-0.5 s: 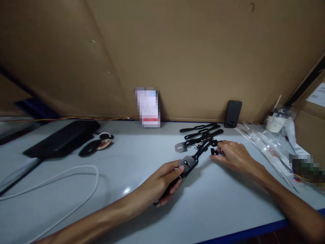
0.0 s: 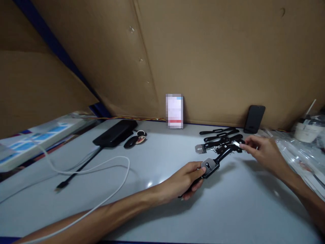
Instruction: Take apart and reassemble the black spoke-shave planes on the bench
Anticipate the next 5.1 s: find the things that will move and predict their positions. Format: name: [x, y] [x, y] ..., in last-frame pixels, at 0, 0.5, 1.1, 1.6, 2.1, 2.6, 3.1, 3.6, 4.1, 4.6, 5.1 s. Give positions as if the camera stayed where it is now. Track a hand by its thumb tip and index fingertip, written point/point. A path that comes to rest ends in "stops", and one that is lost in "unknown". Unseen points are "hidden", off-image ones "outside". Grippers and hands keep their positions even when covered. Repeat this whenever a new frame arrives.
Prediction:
black spokeshave with steel blade: [210, 167] [214, 176] [204, 162] [209, 176] [216, 180] [216, 179] [214, 179] [213, 183] stops
small black cap iron: [237, 146] [228, 156] [209, 178] [213, 175] [215, 168] [226, 158] [222, 166] [217, 177] [216, 177] [214, 180] [213, 179]
left hand: [211, 168]/[202, 177] [217, 177]/[203, 185] [207, 161]/[200, 172] [214, 177]/[204, 183] [220, 184]/[204, 188] [218, 183]/[204, 188] [218, 176]/[203, 188] [218, 180]/[208, 188] [219, 181]/[207, 188] [217, 179]/[212, 188] [218, 178]/[206, 189]
right hand: [238, 147]/[243, 152] [227, 155]/[222, 160] [215, 180]/[215, 180] [218, 169]/[212, 173] [221, 163]/[216, 165] [225, 161]/[226, 154] [225, 163]/[217, 156] [214, 176]/[207, 171] [217, 182]/[210, 169] [215, 187]/[207, 174] [216, 191]/[210, 170]

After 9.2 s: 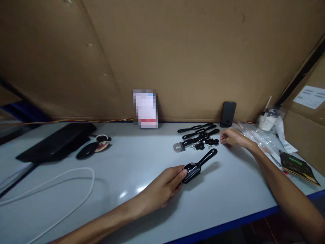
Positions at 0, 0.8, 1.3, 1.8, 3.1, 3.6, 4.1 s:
silver thumb screw: [221, 141] hidden hidden hidden [192, 172] [192, 173] [189, 170]
left hand: [196, 170]/[182, 183] [194, 168]/[183, 184] [193, 167]/[185, 182] [193, 172]/[186, 180] [193, 173]/[194, 172] [194, 173]/[196, 174] [193, 174]/[195, 178]
right hand: [221, 142]/[221, 144] [189, 166]/[194, 170] [185, 165]/[189, 172] [186, 161]/[192, 169] [197, 161]/[190, 166] [190, 176]/[192, 176] [190, 167]/[192, 173]

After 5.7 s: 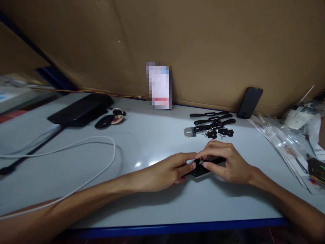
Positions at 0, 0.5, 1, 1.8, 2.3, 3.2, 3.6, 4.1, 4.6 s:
left hand: [204, 166]/[206, 170] [202, 167]/[201, 174] [202, 168]/[206, 171] [202, 167]/[204, 174] [202, 167]/[202, 172] [198, 166]/[191, 172] [201, 166]/[194, 172] [201, 168]/[194, 174] [201, 168]/[198, 173]
right hand: [204, 162]/[195, 162] [198, 157]/[207, 168] [201, 162]/[196, 165] [202, 164]/[205, 174] [200, 160]/[204, 167] [199, 155]/[203, 164] [202, 160]/[199, 165] [200, 159]/[196, 166] [194, 164]/[199, 168]

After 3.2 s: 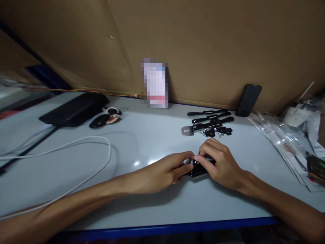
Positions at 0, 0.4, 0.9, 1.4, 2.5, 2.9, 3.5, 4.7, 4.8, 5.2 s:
black spokeshave with steel blade: [197, 170] [196, 170] [197, 171] [197, 173] [199, 173] [199, 174] [198, 174] [196, 174] [196, 172] [203, 160]
small black cap iron: [197, 168] [196, 168] [196, 170] [196, 172] [199, 171] [198, 172] [198, 172] [195, 173] [196, 171] [201, 157]
silver thumb screw: [195, 161] [194, 161] [193, 163] [193, 164] [197, 165] [199, 165] [194, 166] [194, 165] [194, 163] [201, 155]
left hand: [196, 166]/[188, 171] [198, 165]/[191, 172] [198, 167]/[192, 173] [199, 167]/[196, 173] [198, 169]/[197, 177] [199, 169]/[196, 177] [200, 169]/[195, 178] [199, 167]/[198, 174] [200, 166]/[200, 173] [199, 157]/[199, 156]
right hand: [196, 154]/[201, 163] [200, 159]/[196, 165] [198, 159]/[194, 166] [191, 163]/[197, 167] [198, 160]/[210, 175] [199, 159]/[209, 174] [197, 162]/[203, 174] [196, 167]/[204, 180] [195, 166]/[202, 179] [217, 130]/[217, 142]

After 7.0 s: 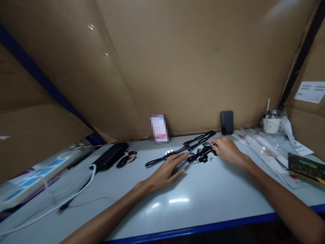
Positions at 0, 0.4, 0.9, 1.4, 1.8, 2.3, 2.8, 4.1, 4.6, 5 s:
black spokeshave body: [205, 151] [207, 152] [210, 151] [199, 161] [183, 159] [182, 159] [182, 157] [185, 157] [190, 163] [189, 164]
slotted steel blade: hidden hidden hidden [201, 151] [201, 151] [201, 151] [209, 153] [194, 168] [189, 161] [187, 162]
left hand: [184, 170]/[191, 155] [188, 174]/[192, 153] [183, 168]/[185, 147] [190, 168]/[191, 160] [186, 160]/[181, 174] [183, 156]/[182, 172] [183, 156]/[181, 170] [184, 154]/[185, 170] [187, 157]/[187, 175] [188, 159]/[187, 175]

